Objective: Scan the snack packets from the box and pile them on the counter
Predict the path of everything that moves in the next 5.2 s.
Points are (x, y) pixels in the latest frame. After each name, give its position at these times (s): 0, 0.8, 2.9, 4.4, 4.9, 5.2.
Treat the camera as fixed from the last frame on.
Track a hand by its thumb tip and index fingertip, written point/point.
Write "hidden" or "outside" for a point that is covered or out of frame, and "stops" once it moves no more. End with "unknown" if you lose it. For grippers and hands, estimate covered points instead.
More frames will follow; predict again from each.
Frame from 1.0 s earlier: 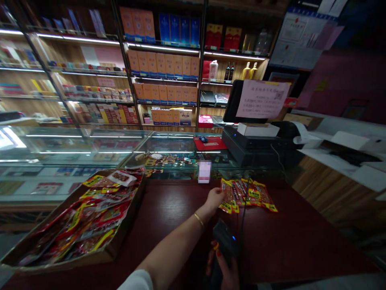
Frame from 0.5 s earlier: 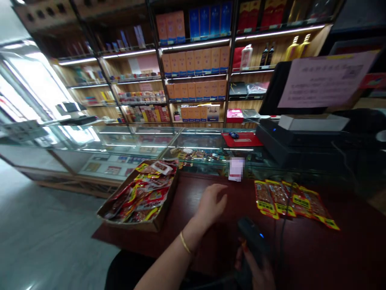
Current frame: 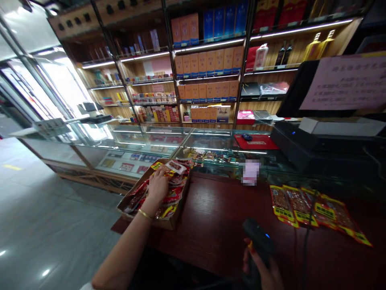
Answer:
black handheld barcode scanner: (258, 245) (258, 245) (265, 244) (263, 251) stops
small clear snack packet: hidden (216, 198) (266, 194) stops
yellow-edged snack packet: hidden hidden hidden (154, 188) (211, 221) (200, 210)
left hand: (167, 181)/(172, 179) (218, 203)/(217, 204) (258, 197)/(259, 192) (139, 185)/(139, 181) (208, 218)/(209, 231) (206, 216)/(195, 201)
right hand: (251, 247)/(246, 244) (249, 248)/(243, 242) (261, 251)/(250, 250) (255, 252)/(251, 249) stops

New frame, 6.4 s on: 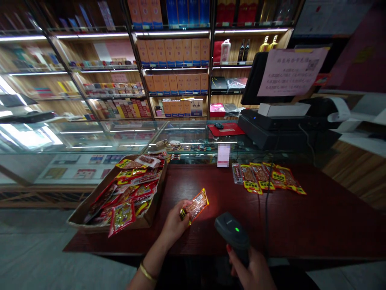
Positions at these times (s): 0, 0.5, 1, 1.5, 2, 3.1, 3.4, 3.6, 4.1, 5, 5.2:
black handheld barcode scanner: (233, 235) (246, 223) (247, 222) (244, 220) (244, 222) (235, 238) (229, 242) (230, 240) (227, 237) (223, 235) (229, 230)
yellow-edged snack packet: (196, 205) (205, 199) (245, 173) stops
red snack packet with clear window: (122, 217) (122, 217) (122, 217) (126, 204) hidden (130, 202) stops
left hand: (188, 215)/(193, 205) (203, 203)/(205, 196) (242, 184)/(244, 174) (141, 200)/(140, 192) unknown
right hand: (229, 246)/(229, 257) (238, 224)/(231, 222) (241, 225)/(235, 223) (238, 223)/(233, 221) (239, 222)/(234, 221) (229, 250)/(233, 265) (226, 257)/(224, 256) (226, 254)/(224, 257) (223, 249)/(220, 249) (220, 247)/(216, 244) (223, 237)/(224, 243)

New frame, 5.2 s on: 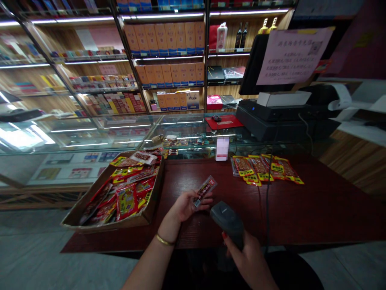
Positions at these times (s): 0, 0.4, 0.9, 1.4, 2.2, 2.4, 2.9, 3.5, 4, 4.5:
black handheld barcode scanner: (228, 223) (242, 212) (247, 217) (245, 217) (235, 215) (223, 220) (221, 223) (245, 212) (247, 215) (242, 213)
red snack packet with clear window: (126, 201) (126, 201) (126, 201) (123, 202) (190, 192) (188, 189) (186, 189) (223, 177) (258, 164) (258, 164)
small clear snack packet: (204, 191) (224, 179) (242, 159) stops
left hand: (199, 195)/(209, 190) (223, 185)/(225, 183) (237, 167)/(236, 163) (130, 202)/(115, 207) (189, 188)/(188, 186) (190, 184)/(188, 183) (187, 183)/(185, 182) (226, 169)/(225, 170) (221, 162)/(220, 153) (131, 184)/(136, 177)
right hand: (223, 230)/(223, 236) (240, 219)/(232, 218) (242, 220)/(235, 218) (238, 220)/(234, 217) (230, 221)/(227, 225) (218, 232)/(220, 241) (216, 233)/(218, 246) (240, 216)/(232, 216) (239, 218)/(234, 218) (236, 217)/(234, 216)

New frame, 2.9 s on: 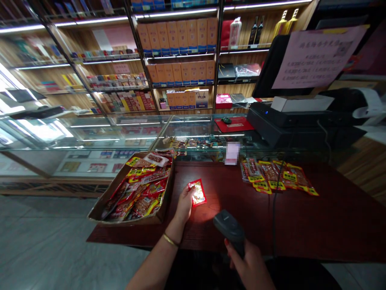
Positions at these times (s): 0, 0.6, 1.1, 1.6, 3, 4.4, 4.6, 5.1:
black handheld barcode scanner: (230, 230) (255, 221) (258, 224) (252, 222) (221, 240) (265, 221) (261, 220) (260, 221)
red snack packet with clear window: (197, 193) (233, 182) (270, 172) stops
small clear snack packet: hidden hidden hidden hidden (194, 202) (251, 169) stops
left hand: (198, 187)/(196, 185) (236, 176)/(235, 176) (233, 169)/(231, 159) (146, 184)/(150, 178) (193, 195)/(196, 199) unknown
right hand: (226, 239)/(227, 251) (250, 225)/(242, 223) (250, 227)/(244, 225) (246, 225)/(243, 223) (220, 254)/(215, 246) (257, 223)/(251, 221) stops

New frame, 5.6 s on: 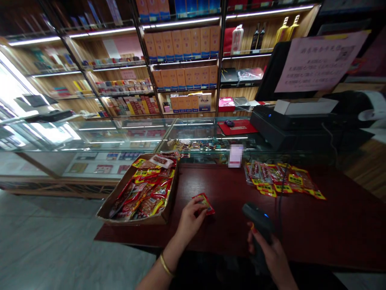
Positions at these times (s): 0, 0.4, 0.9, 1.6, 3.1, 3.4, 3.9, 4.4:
black handheld barcode scanner: (258, 226) (234, 233) (232, 233) (263, 223) (258, 224) (239, 228) (236, 226) (234, 223)
red snack packet with clear window: (204, 205) (199, 200) (196, 199) (261, 168) (273, 172) stops
red snack packet with clear window: hidden hidden hidden hidden (171, 184) (197, 187) (199, 188) (199, 189)
left hand: (204, 209)/(208, 207) (197, 209)/(201, 197) (195, 207)/(197, 196) (265, 176)/(266, 166) (171, 192)/(170, 188) (204, 195)/(200, 189) (200, 193)/(200, 190) (201, 193)/(201, 191)
right hand: (253, 228)/(248, 226) (230, 243)/(233, 253) (227, 241)/(230, 254) (258, 224)/(250, 225) (252, 226)/(247, 225) (235, 237)/(235, 247) (232, 235)/(232, 247) (229, 229)/(231, 243)

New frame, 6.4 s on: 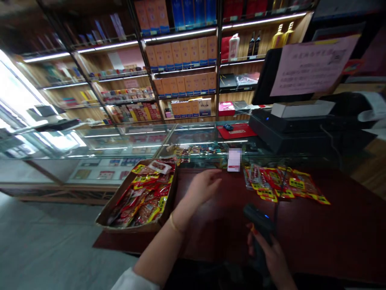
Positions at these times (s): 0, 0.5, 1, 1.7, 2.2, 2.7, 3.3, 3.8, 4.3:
black handheld barcode scanner: (259, 227) (258, 226) (257, 227) (240, 237) (233, 236) (234, 232) (262, 232) stops
yellow-edged snack packet: hidden hidden (176, 196) (200, 211) (201, 210) (201, 207) (258, 170) (264, 177) (264, 177)
left hand: (219, 180)/(221, 172) (152, 196)/(153, 198) (169, 191)/(171, 194) (197, 221)/(201, 211) (192, 220)/(194, 210) (194, 219)/(195, 209) (260, 175)/(258, 163) (181, 186)/(184, 177) unknown
right hand: (252, 229)/(248, 227) (252, 230)/(250, 227) (250, 227)/(246, 226) (235, 248)/(236, 257) (228, 247)/(231, 256) (230, 242)/(232, 251) (256, 234)/(249, 233) (252, 236)/(249, 235) (252, 236)/(249, 235)

